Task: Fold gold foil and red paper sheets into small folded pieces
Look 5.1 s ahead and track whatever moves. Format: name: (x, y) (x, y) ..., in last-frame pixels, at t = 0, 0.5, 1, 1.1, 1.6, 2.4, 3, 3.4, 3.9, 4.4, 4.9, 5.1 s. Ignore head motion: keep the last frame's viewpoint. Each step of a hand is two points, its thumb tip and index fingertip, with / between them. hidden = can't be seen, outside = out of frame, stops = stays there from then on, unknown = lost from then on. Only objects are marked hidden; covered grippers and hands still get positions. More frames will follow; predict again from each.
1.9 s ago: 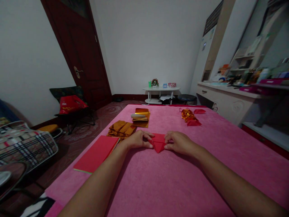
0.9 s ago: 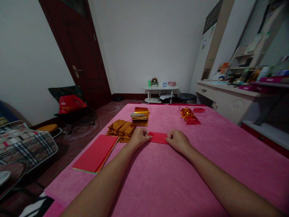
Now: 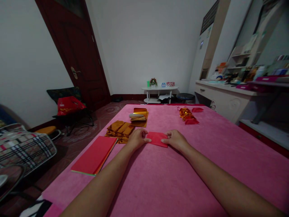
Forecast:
folded red paper sheet: (157, 139) (157, 133) (156, 126) (156, 126) (158, 127) (158, 125) (157, 127) (156, 127) (156, 129) (157, 129) stops
left hand: (151, 140)/(147, 135) (154, 131)/(152, 132) (151, 129)/(145, 123) (152, 130)/(147, 120) (156, 135)/(154, 125) (153, 129)/(153, 131) (155, 130)/(156, 134) (155, 132)/(154, 132) (152, 128)/(151, 133) (152, 130)/(151, 133) (153, 131)/(152, 135) (153, 132)/(150, 137)
right hand: (163, 141)/(165, 140) (163, 135)/(166, 136) (165, 128)/(167, 124) (165, 129)/(166, 124) (166, 132)/(166, 127) (165, 129)/(164, 131) (163, 132)/(163, 134) (163, 131)/(169, 137) (162, 132)/(166, 137) (165, 130)/(168, 135) stops

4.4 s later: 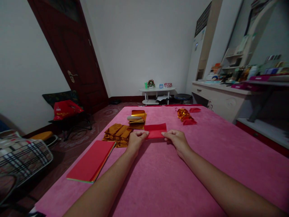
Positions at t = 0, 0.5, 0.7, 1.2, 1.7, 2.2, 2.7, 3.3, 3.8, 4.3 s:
left hand: (150, 132)/(150, 135) (151, 133)/(150, 138) (151, 134)/(149, 139) (151, 135)/(146, 138) (151, 137)/(148, 137) (151, 136)/(148, 137) (150, 135)/(148, 135) (149, 134)/(146, 137) (149, 134)/(144, 136) (147, 139)/(144, 133)

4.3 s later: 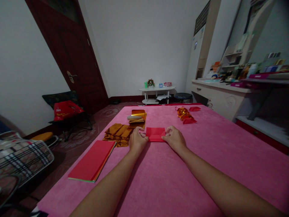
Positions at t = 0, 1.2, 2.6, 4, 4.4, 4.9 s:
folded red paper sheet: (155, 134) (155, 136) (155, 135) (159, 136) (159, 140) (160, 132)
left hand: (147, 138)/(144, 132) (149, 138)/(148, 135) (151, 140)/(153, 138) (155, 130)/(153, 133) (156, 128)/(155, 133) (143, 120)/(144, 126)
right hand: (164, 137)/(167, 134) (164, 138)/(164, 137) (164, 137)/(162, 138) (160, 130)/(161, 131) (156, 132)/(157, 133) (162, 127)/(164, 128)

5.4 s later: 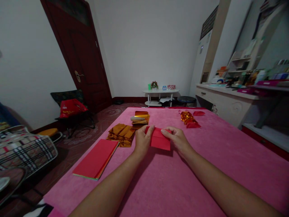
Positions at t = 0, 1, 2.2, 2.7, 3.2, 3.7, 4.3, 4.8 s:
folded red paper sheet: (159, 139) (156, 135) (159, 129) (161, 134) (167, 149) (165, 152) stops
left hand: (154, 127)/(152, 135) (151, 124)/(150, 131) (158, 129)/(157, 133) (159, 133)/(159, 134) (165, 145)/(165, 145) (161, 149)/(155, 138) (157, 152)/(163, 153) (161, 162)/(165, 160)
right hand: (162, 132)/(162, 134) (161, 130)/(159, 131) (172, 135)/(164, 131) (170, 126)/(166, 125) (163, 134)/(165, 136) (165, 139)/(164, 137) (171, 162)/(168, 159) (178, 156)/(173, 160)

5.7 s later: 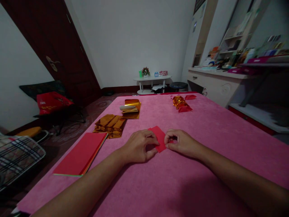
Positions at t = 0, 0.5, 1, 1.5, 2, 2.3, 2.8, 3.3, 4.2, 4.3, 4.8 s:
left hand: (157, 151)/(161, 146) (155, 150)/(162, 144) (161, 150)/(163, 148) (159, 144)/(158, 146) (158, 143)/(154, 144) (157, 142)/(154, 144) (158, 142)/(154, 143) (158, 142)/(154, 142) (157, 144)/(152, 142) (155, 143)/(152, 141) (154, 133)/(151, 140)

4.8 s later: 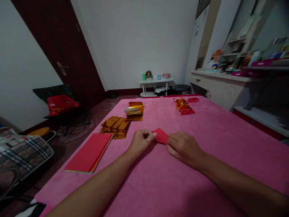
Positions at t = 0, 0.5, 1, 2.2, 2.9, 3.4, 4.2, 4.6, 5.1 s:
folded red paper sheet: (161, 136) (161, 130) (165, 134) (163, 140) (162, 139) stops
left hand: (157, 134)/(154, 142) (162, 134)/(161, 143) (163, 136)/(160, 144) (160, 144)/(158, 144) (160, 150)/(161, 153) (161, 153)/(161, 155) (163, 155)/(163, 153) (163, 155)/(164, 153) (163, 154)/(167, 154)
right hand: (169, 143)/(170, 146) (170, 135)/(169, 134) (168, 134)/(171, 123) (173, 148)/(166, 148) (168, 145)/(165, 148) (166, 145)/(164, 141) (166, 143)/(164, 145) (167, 143)/(164, 144) (170, 143)/(170, 141)

